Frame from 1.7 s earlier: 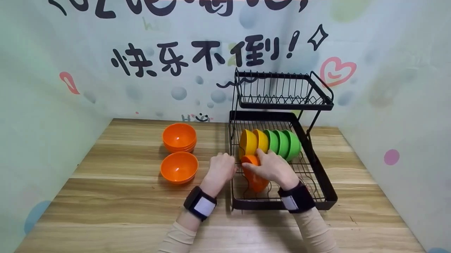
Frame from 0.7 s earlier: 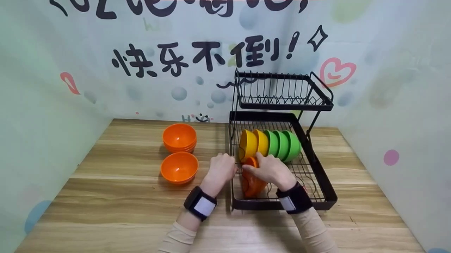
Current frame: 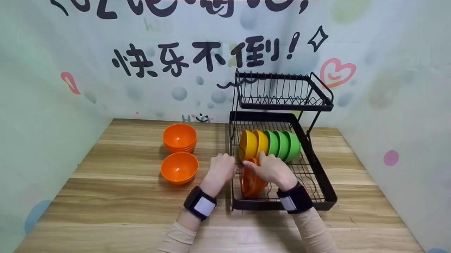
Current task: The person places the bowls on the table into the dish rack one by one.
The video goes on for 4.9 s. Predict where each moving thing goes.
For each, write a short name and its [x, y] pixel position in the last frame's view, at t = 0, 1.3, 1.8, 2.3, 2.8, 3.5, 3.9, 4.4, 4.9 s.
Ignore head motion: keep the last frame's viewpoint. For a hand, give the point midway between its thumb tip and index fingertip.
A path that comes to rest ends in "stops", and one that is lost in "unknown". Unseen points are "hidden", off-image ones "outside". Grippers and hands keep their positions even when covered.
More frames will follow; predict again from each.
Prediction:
orange plastic bowl: [179, 168] [179, 168] [178, 168] [180, 171] [188, 168] [206, 153] [218, 141] [235, 134] [243, 134]
left hand: [233, 161] [211, 156] [202, 157] [204, 161] [209, 161] [217, 155] [223, 148] [235, 145] [243, 146]
right hand: [250, 157] [254, 153] [253, 153] [252, 152] [252, 153] [252, 151] [254, 145] [257, 132] [261, 127]

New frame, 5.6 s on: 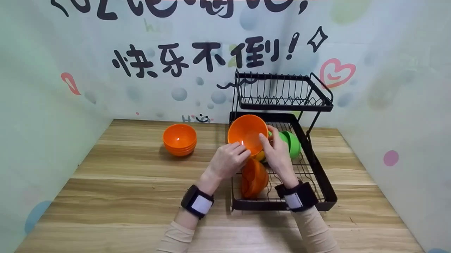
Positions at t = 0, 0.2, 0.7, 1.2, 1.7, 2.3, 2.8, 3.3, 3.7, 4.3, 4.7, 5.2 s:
orange plastic bowl: [248, 136] [248, 136] [253, 135] [258, 135] [261, 136] [270, 141] [270, 154] [270, 166] [271, 172] [270, 176] stops
left hand: [248, 149] [248, 149] [248, 148] [242, 150] [230, 159] stops
right hand: [260, 124] [259, 124] [262, 124] [266, 123] [267, 124] [272, 127] [271, 136] [268, 148] [266, 155] stops

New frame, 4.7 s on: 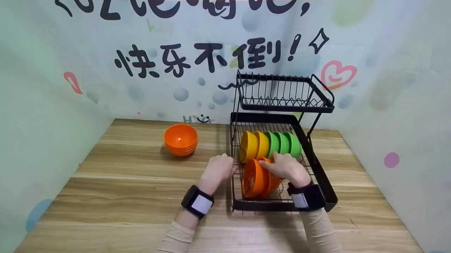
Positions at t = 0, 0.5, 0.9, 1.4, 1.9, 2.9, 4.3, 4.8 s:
left hand: [231, 162] [231, 162] [231, 162] [231, 160] [220, 148] [194, 138] [190, 148] [190, 147]
right hand: [265, 159] [265, 159] [265, 159] [265, 157] [266, 154] [265, 149] stops

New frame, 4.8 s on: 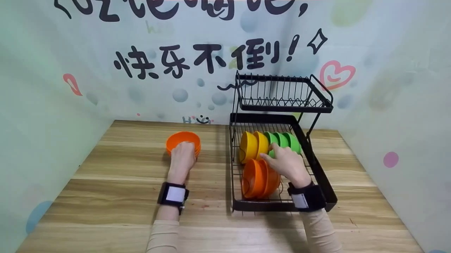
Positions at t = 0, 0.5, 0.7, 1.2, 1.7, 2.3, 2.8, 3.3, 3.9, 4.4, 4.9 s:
orange plastic bowl: [183, 143] [184, 141] [186, 138] [198, 133] [215, 134] [238, 137] [249, 140] [255, 141] [261, 142] [272, 141] [285, 144]
left hand: [190, 148] [190, 146] [192, 143] [199, 142] [213, 145] [233, 148] [242, 152] [248, 153] [252, 152] [244, 154] [234, 162]
right hand: [263, 149] [263, 149] [264, 149] [264, 148] [263, 139] [263, 131] [263, 129] [265, 127] [271, 125] [282, 122] [290, 124]

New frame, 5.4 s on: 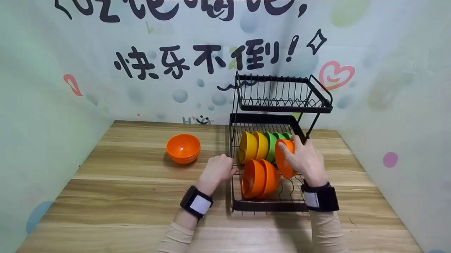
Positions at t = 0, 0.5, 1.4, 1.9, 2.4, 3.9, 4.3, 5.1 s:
orange plastic bowl: [286, 158] [281, 169] [281, 174] [281, 176] stops
left hand: [232, 163] [232, 163] [233, 163] [233, 164] [233, 164] [199, 144] [192, 149] [191, 151]
right hand: [284, 135] [276, 146] [272, 149] [271, 151] [272, 154] [269, 147] stops

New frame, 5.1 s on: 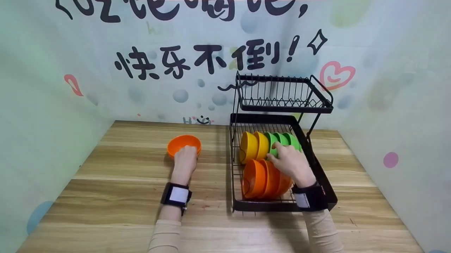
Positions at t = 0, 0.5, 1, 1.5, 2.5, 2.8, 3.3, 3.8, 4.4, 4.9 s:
orange plastic bowl: [184, 147] [185, 148] [190, 141] [209, 134] [244, 141] [249, 143] [255, 143] [258, 143] [261, 144] [262, 144]
left hand: [192, 152] [192, 150] [196, 146] [210, 144] [240, 153] [243, 155] [250, 156] [252, 156] stops
right hand: [269, 148] [269, 148] [269, 148] [267, 142] [263, 131] [263, 131] [264, 131] [269, 131] [273, 133] [274, 132]

